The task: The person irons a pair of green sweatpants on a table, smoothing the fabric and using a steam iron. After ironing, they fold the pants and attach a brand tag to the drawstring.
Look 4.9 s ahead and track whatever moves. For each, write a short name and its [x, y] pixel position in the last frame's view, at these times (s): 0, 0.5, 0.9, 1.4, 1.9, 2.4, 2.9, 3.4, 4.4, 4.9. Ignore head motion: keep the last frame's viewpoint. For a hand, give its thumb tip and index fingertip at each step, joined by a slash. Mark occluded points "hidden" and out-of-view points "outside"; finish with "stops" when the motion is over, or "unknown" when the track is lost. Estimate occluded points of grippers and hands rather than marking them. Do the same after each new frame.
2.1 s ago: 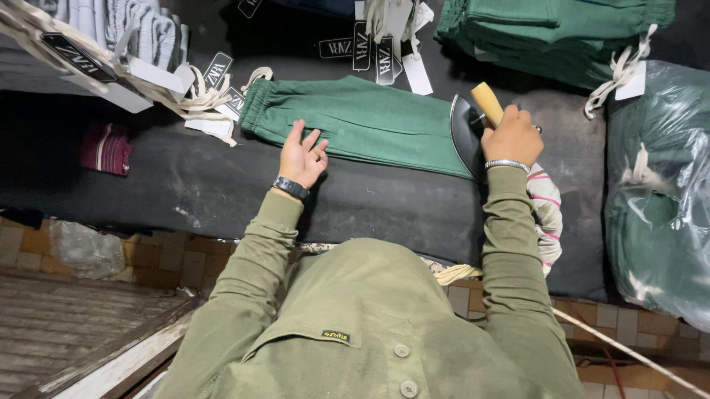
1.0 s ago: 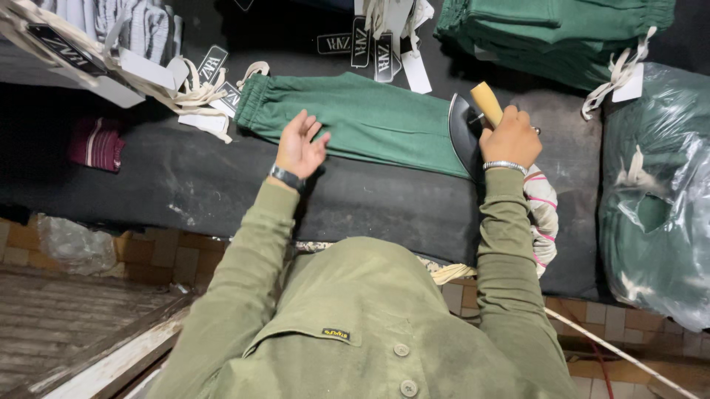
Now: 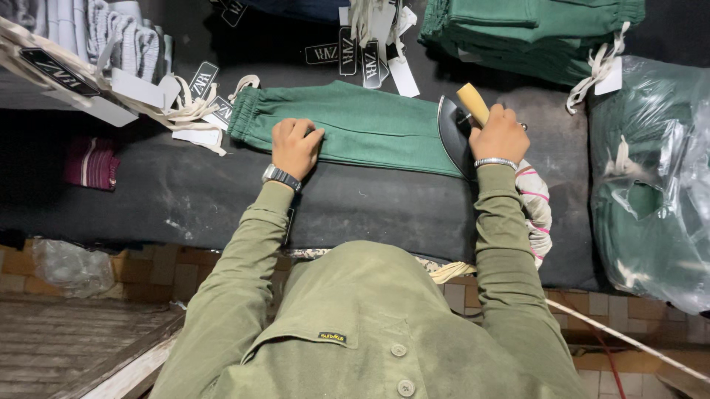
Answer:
steam iron with wooden handle: [461, 130] [461, 131] [423, 112] [338, 133] [531, 140] [550, 152] stops
green sweatpants: [346, 126] [346, 126] [346, 126] [346, 126] [346, 126] [372, 124] [329, 117] [316, 119] stops
left hand: [317, 139]/[322, 132] [290, 144]/[296, 134] [246, 128]/[235, 124] [227, 128]/[218, 129] [312, 131]/[309, 125] [399, 168]/[395, 129] [321, 132]/[305, 112] [312, 141]/[304, 126] [313, 156]/[305, 145] [375, 149]/[379, 119]
right hand: [475, 126]/[494, 118] [474, 131]/[496, 118] [443, 115]/[449, 96] [356, 136]/[355, 118] [541, 135]/[563, 125] [478, 150]/[496, 156] [368, 170]/[382, 136] [353, 149]/[380, 117] [389, 173]/[387, 145] [392, 157]/[393, 140]

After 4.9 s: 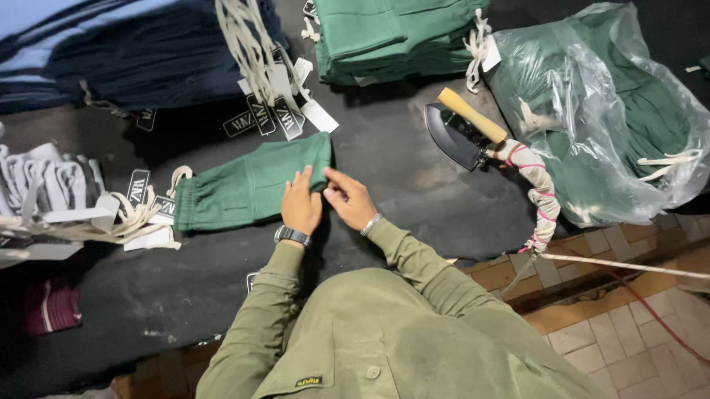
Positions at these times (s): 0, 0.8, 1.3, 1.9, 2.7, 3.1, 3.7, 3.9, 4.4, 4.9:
green sweatpants: [257, 183] [330, 172] [350, 135] [396, 14] stops
green sweatpants: hidden hidden hidden hidden [615, 149] [607, 73] [694, 54] [707, 70] [386, 191] [375, 205]
left hand: [318, 187]/[311, 160] [265, 199]/[252, 197] [273, 152]/[266, 162] [321, 56]/[309, 53] [348, 220]/[351, 209] [346, 212]/[348, 202] [346, 210]/[346, 199] [346, 210]/[344, 198] [272, 204]/[286, 195] [343, 230]/[335, 206]
right hand: [335, 188]/[331, 173] [404, 150]/[409, 148] [427, 111]/[439, 92] [491, 42]/[498, 43] [548, 146]/[580, 128] [565, 65]/[579, 51] outside [651, 41]/[667, 39] [367, 252]/[358, 230] [471, 147]/[480, 145]

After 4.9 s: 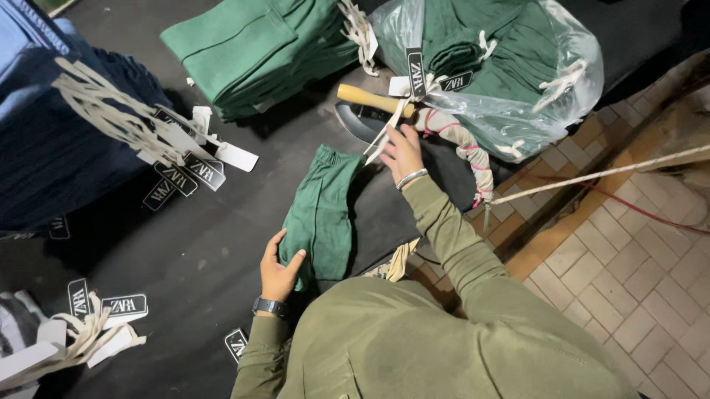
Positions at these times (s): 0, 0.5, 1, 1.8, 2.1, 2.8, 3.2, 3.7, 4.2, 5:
green sweatpants: [322, 216] [337, 222] [335, 222] [338, 224] [336, 223] [333, 221] [325, 193] [331, 243] [321, 254] [347, 222]
black ZARA tag: [416, 72] [416, 72] [412, 75] [428, 85] [433, 89] [453, 80] [502, 80] [499, 79] [452, 122] [488, 48]
left hand: [303, 252]/[286, 231] [316, 256]/[301, 236] [313, 256]/[300, 235] [313, 258]/[300, 238] [314, 259]/[300, 239] [304, 254]/[293, 235] [279, 235]/[263, 212] [271, 269]/[260, 241] [262, 278]/[251, 255] [275, 258]/[272, 236]
right hand: [389, 125]/[399, 119] [406, 122]/[400, 121] [408, 102]/[425, 92] [421, 105]/[433, 106] [444, 63]/[444, 70] [462, 77]/[471, 67] [520, 79]/[533, 78] [501, 74]/[514, 65] [482, 99]/[490, 85] [481, 45]/[466, 44]

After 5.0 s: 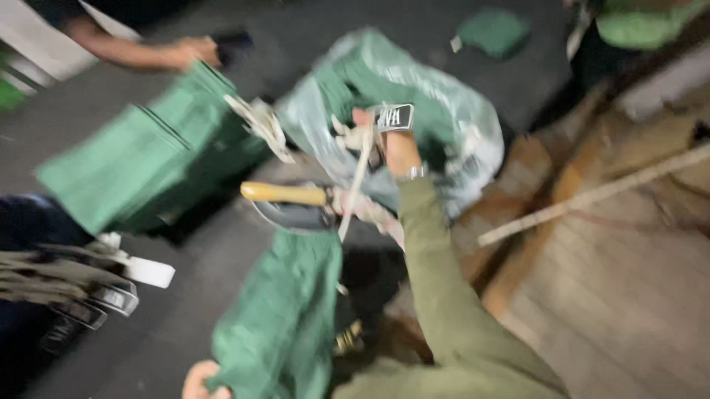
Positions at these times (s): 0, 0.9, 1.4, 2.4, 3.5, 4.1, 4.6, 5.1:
green sweatpants: [280, 316] [261, 335] [266, 328] [250, 326] [242, 321] stops
black ZARA tag: [393, 116] [360, 177] [381, 181] [353, 202] [354, 215] [340, 215] [366, 183] [364, 193]
left hand: [215, 366]/[210, 339] [217, 380]/[206, 354] [223, 376]/[210, 348] [304, 260]/[296, 238] [315, 191]/[317, 198] [316, 198]/[322, 205] [331, 201]/[331, 202] [326, 204]/[333, 212]
right hand: [384, 116]/[371, 117] [363, 149]/[357, 139] [371, 149]/[365, 132] [357, 196]/[362, 190] [361, 208]/[363, 204] [336, 221]/[338, 188] [357, 178]/[350, 181] [353, 190]/[343, 191]

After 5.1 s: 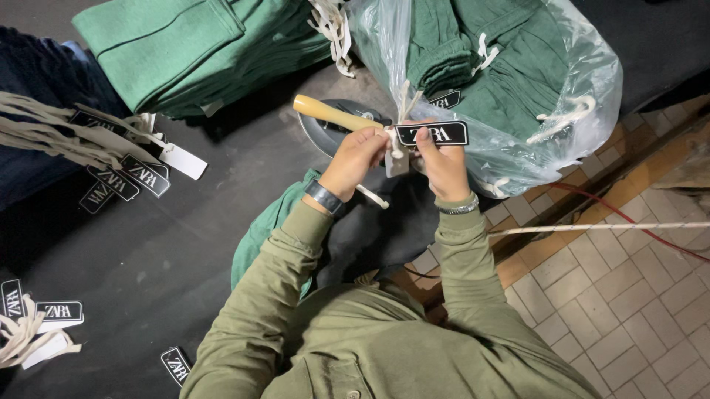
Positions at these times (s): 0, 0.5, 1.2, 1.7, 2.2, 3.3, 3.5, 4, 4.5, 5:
green sweatpants: [266, 235] [267, 234] [266, 232] [265, 233] [265, 232] [265, 240] [285, 233] [291, 230] [293, 229] [299, 219]
black ZARA tag: [433, 134] [436, 131] [430, 134] [431, 138] [432, 139] [395, 182] [260, 197] [259, 183] stops
left hand: [384, 135]/[388, 146] [385, 151]/[395, 121] [384, 137]/[381, 131] [382, 144]/[373, 139] [379, 137]/[380, 139] [342, 165]/[337, 145] [231, 193]/[216, 181] [254, 251]/[248, 240] [256, 252]/[250, 240] [312, 200]/[288, 174]
right hand: [421, 128]/[408, 125] [433, 122]/[425, 123] [429, 124]/[414, 130] [430, 131]/[419, 133] [429, 132]/[416, 135] [387, 188]/[389, 169] [365, 203]/[366, 186] [419, 86]/[410, 48] [514, 49]/[504, 20] [312, 259]/[308, 233]

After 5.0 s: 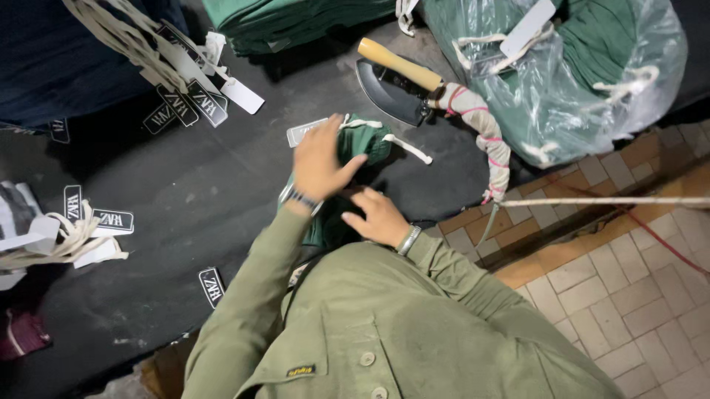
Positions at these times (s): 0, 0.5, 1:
green sweatpants: [338, 177] [354, 78] [260, 170]
left hand: [356, 158]/[337, 129] [267, 83]/[254, 40] [163, 260]/[167, 254]
right hand: [346, 217]/[345, 192] [371, 173]/[380, 151] [345, 214]/[347, 208]

